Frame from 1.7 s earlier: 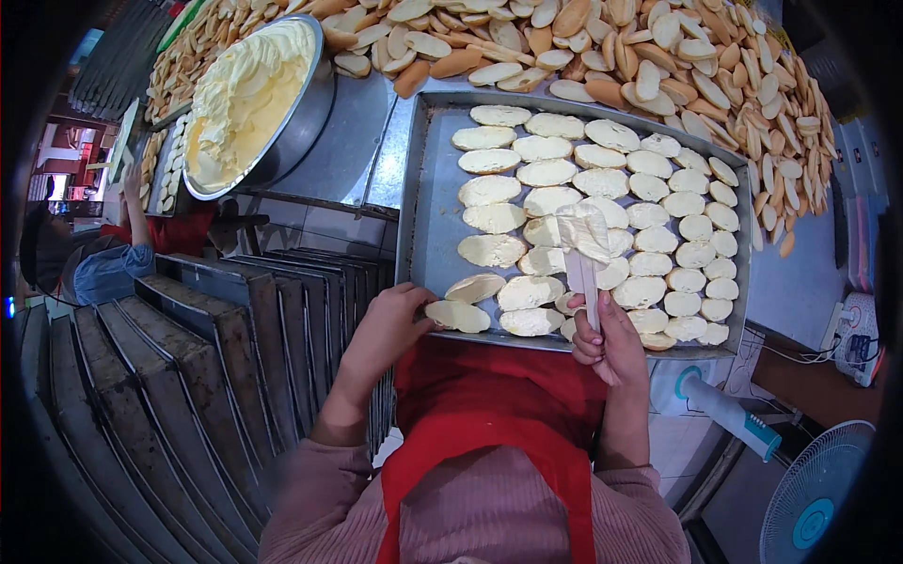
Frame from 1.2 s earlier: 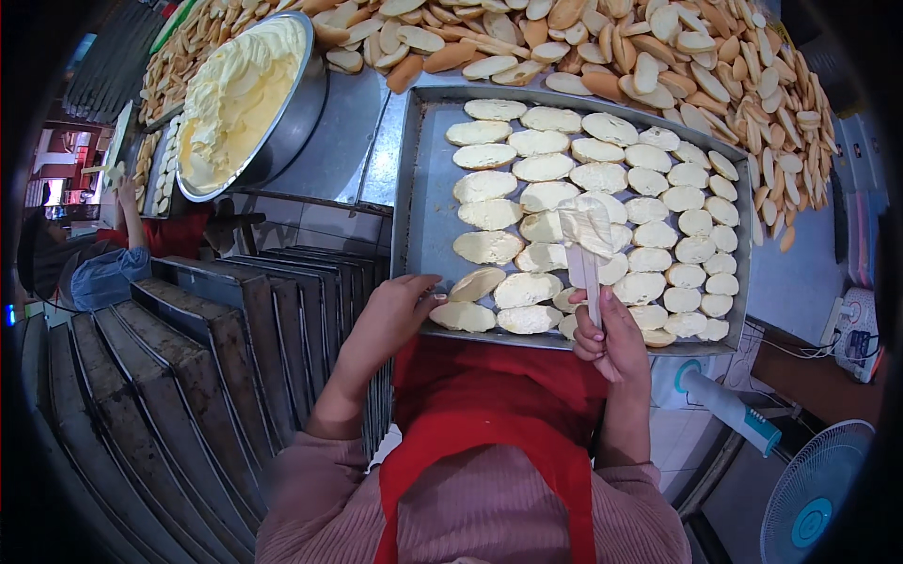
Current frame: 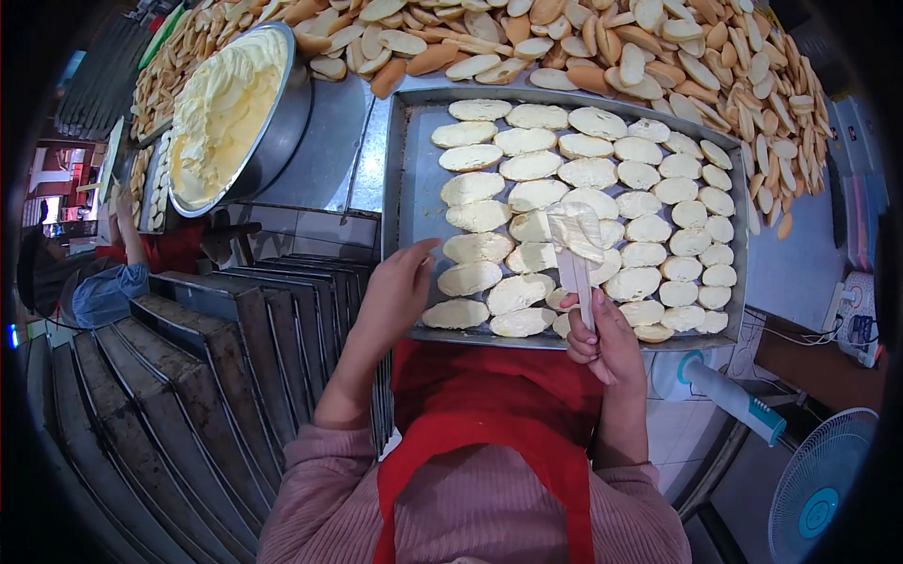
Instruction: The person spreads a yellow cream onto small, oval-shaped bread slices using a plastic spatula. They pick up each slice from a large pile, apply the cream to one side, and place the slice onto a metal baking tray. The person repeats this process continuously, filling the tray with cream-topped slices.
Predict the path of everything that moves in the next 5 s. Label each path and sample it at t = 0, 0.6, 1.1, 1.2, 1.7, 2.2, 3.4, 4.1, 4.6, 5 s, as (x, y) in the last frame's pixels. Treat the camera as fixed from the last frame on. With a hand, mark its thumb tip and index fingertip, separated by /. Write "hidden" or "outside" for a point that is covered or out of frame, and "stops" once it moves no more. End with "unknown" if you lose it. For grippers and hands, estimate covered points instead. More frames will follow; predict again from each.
plastic spatula: (576, 254) (582, 247) (587, 241) (596, 246) (581, 202) (561, 173) (531, 205) (544, 226) (518, 241) (495, 302)
long oval bread slice: hidden hidden hidden hidden hidden (452, 89) (499, 225) (433, 245) (451, 240) (445, 225)
left hand: (432, 262)/(438, 243) (437, 296)/(415, 263) (414, 67)/(411, 55) (422, 67)/(423, 53) (430, 71)/(430, 60) (430, 95)/(434, 79) (482, 241)/(470, 188) (465, 242)/(377, 240) (467, 244)/(393, 238) (473, 246)/(397, 227)

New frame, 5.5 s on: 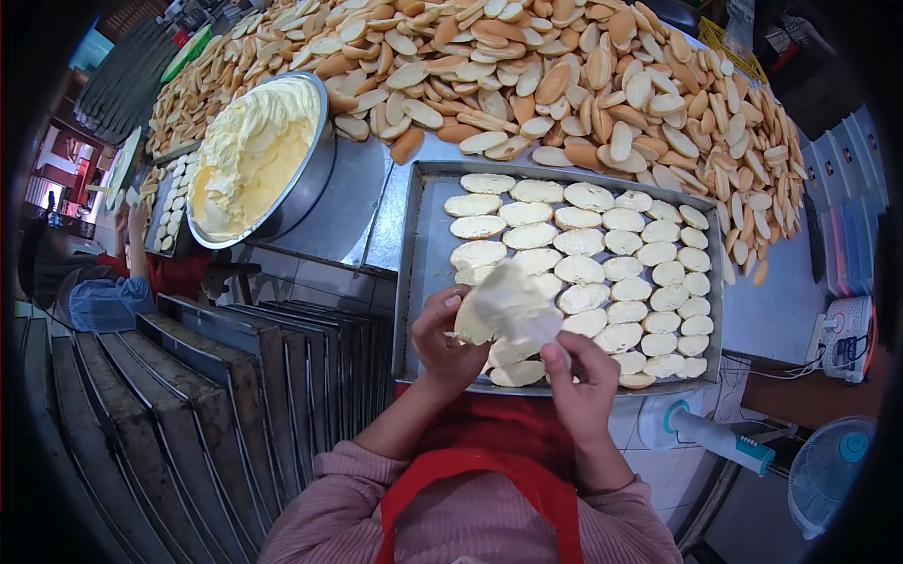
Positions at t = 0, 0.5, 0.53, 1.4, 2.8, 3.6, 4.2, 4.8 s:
plastic spatula: (523, 317) (520, 307) (528, 299) (546, 276) (569, 279) (573, 285) stops
long oval bread slice: (477, 313) (473, 321) (475, 320) (464, 307) (435, 188) stops
left hand: (494, 319)/(449, 303) (491, 317)/(446, 312) (491, 318)/(445, 312) (478, 315)/(427, 300) (437, 205)/(412, 178) (419, 206)/(400, 181) (427, 213)/(415, 192) (427, 221)/(415, 211)
right hand: (547, 346)/(556, 337) (548, 336)/(546, 331) (550, 331)/(548, 326) (560, 318)/(556, 315) (584, 318)/(581, 314) (587, 322)/(582, 318) stops

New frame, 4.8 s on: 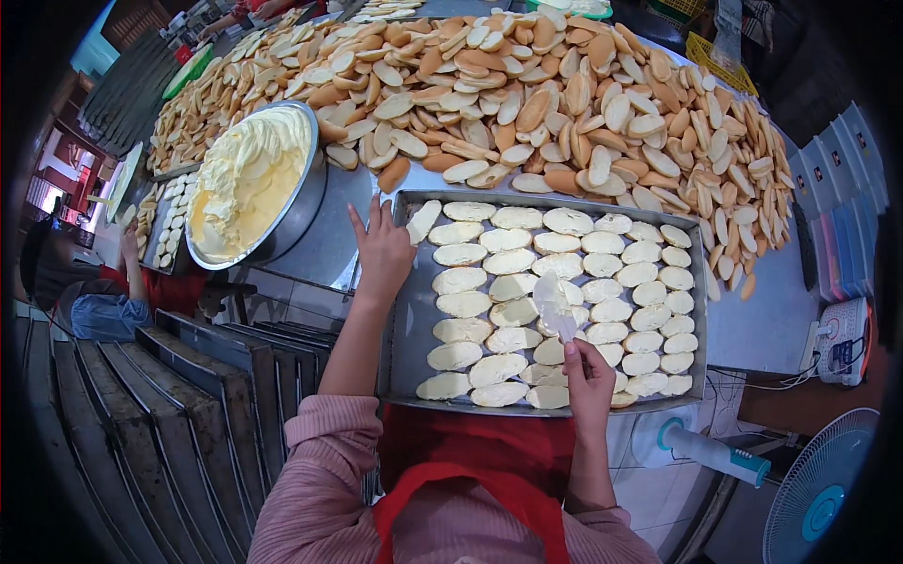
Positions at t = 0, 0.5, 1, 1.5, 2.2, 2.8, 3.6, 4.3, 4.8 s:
plastic spatula: (556, 309) (565, 312) (582, 318) (564, 284) (549, 305) (555, 304) (287, 156) (278, 203) (321, 257)
oval bread slice: (516, 154) (516, 154) (504, 151) (551, 325) (533, 363) (522, 350) (344, 335) (337, 335) (315, 291)
left hand: (412, 247)/(400, 238) (437, 223)/(427, 195) (500, 157)/(488, 147) (547, 352)/(547, 317) (515, 385)/(519, 339) (508, 373)/(505, 324) (355, 353)/(343, 325) (346, 352)/(336, 329) (315, 308)/(323, 287)
right hand: (570, 346)/(564, 343) (577, 347)/(574, 345) (591, 352)/(587, 349) (549, 330)/(560, 312) (535, 368)/(534, 345) (546, 358)/(541, 344) (312, 150)/(312, 148) (302, 189)/(313, 185) (352, 270)/(355, 266)

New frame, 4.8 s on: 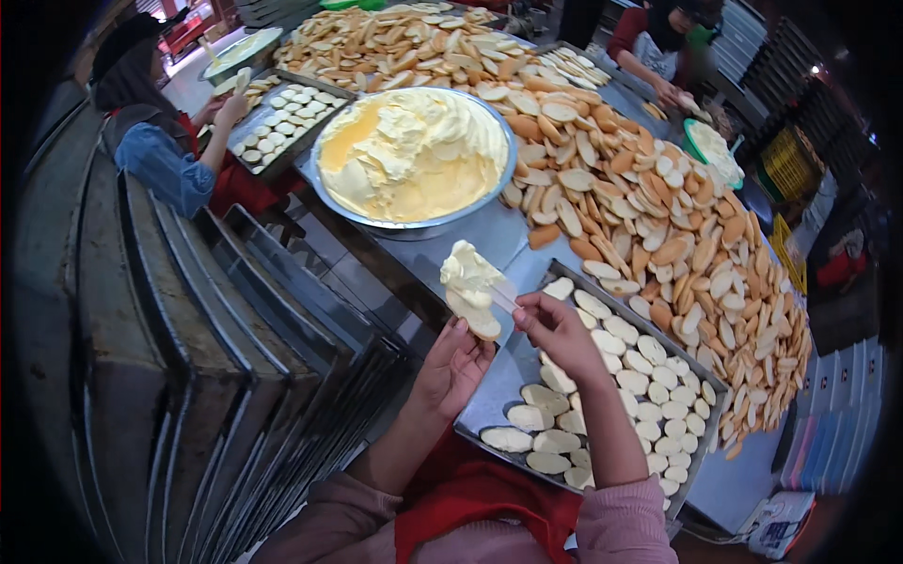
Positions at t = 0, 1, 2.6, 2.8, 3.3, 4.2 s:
plastic spatula: (487, 282) (598, 419) (602, 410) (591, 399) (586, 421) (602, 421)
oval bread slice: (476, 313) (577, 377) (553, 402) (557, 411) (531, 382) (520, 335)
left hand: (459, 326)/(470, 309) (573, 399)/(570, 364) (555, 405)/(543, 385) (558, 413)/(547, 400) (540, 399)/(514, 353) (504, 356)/(510, 328)
right hand: (517, 313)/(513, 308) (626, 435)/(630, 427) (599, 442)/(602, 437) (595, 437)/(600, 429) (602, 446)/(577, 459) (612, 448)/(586, 456)

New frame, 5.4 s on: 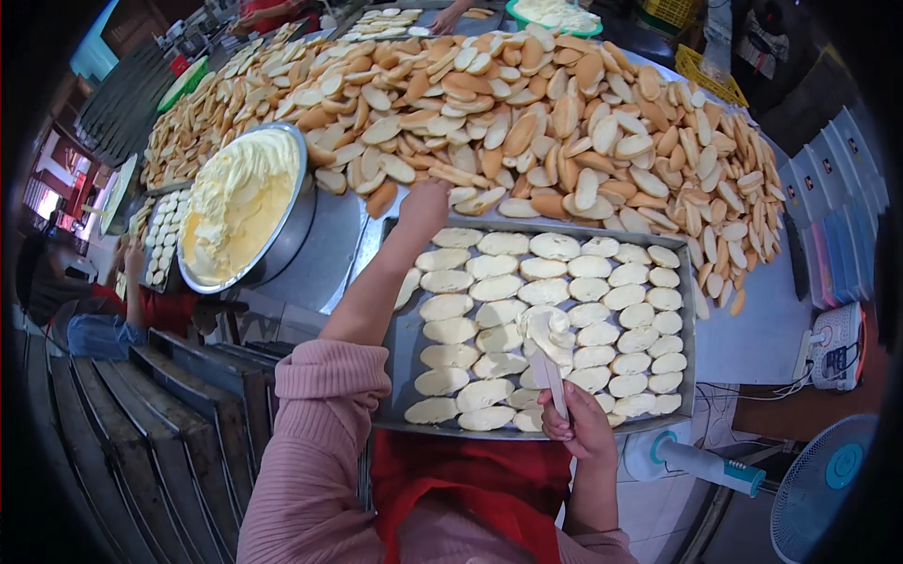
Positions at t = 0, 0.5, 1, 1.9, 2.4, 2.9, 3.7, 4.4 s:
plastic spatula: (547, 355) (567, 337) (598, 336) (526, 344) (534, 359) (538, 312) (536, 331) (502, 338)
oval bread slice: (459, 195) (479, 183) (556, 400) (482, 336) (470, 339) (478, 361) (489, 383) (448, 332)
left hand: (443, 203)/(443, 191) (476, 208)/(471, 204) (539, 408)/(545, 380) (468, 345)/(479, 322) (455, 347)/(471, 317) (465, 365)/(476, 328) (470, 378)/(484, 344) (436, 346)/(452, 331)
right hand: (569, 383)/(540, 400) (584, 373)/(554, 381) (603, 375)/(570, 380) (553, 367)/(519, 382) (564, 386)/(562, 376) (563, 349)/(570, 339) (567, 356)/(573, 347) (509, 385)/(512, 377)

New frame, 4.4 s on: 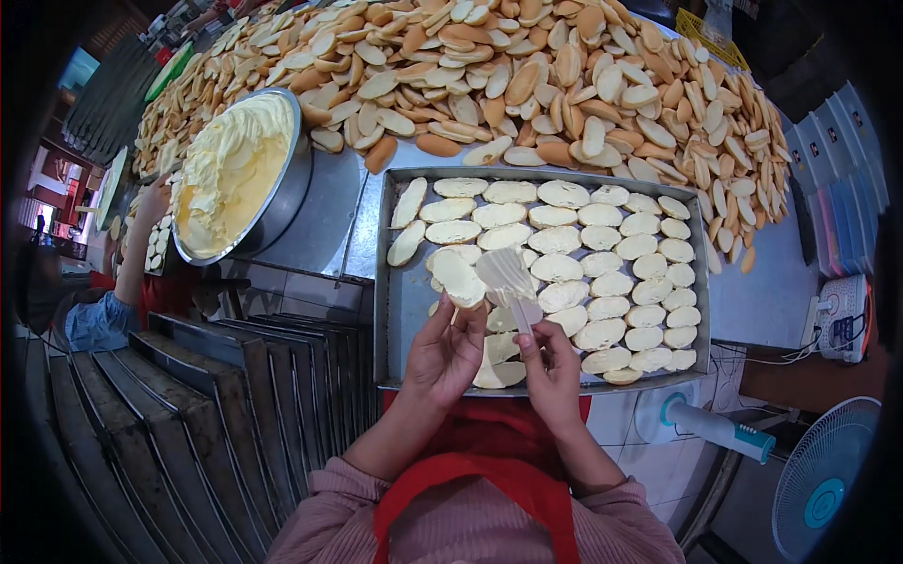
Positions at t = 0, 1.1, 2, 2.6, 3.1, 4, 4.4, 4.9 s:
plastic spatula: (514, 288) (525, 332) (537, 315) (517, 285) (529, 282) (523, 283) (524, 284) (539, 288)
oval bread slice: (457, 278) (493, 298) (438, 310) (448, 318) (436, 316) (375, 322) (403, 283) (402, 305)
left hand: (444, 297)/(461, 282) (473, 319)/(479, 282) (453, 324)/(383, 294) (462, 328)/(392, 312) (451, 327)/(382, 300) (396, 335)/(352, 314) (407, 306)/(387, 281) (400, 335)/(383, 307)
right hand: (523, 338)/(525, 330) (571, 345)/(570, 331) (554, 364)/(555, 353) (531, 338)/(537, 328) (544, 329)/(544, 320) (544, 326)/(544, 317) (544, 328)/(545, 315) (556, 329)/(556, 319)

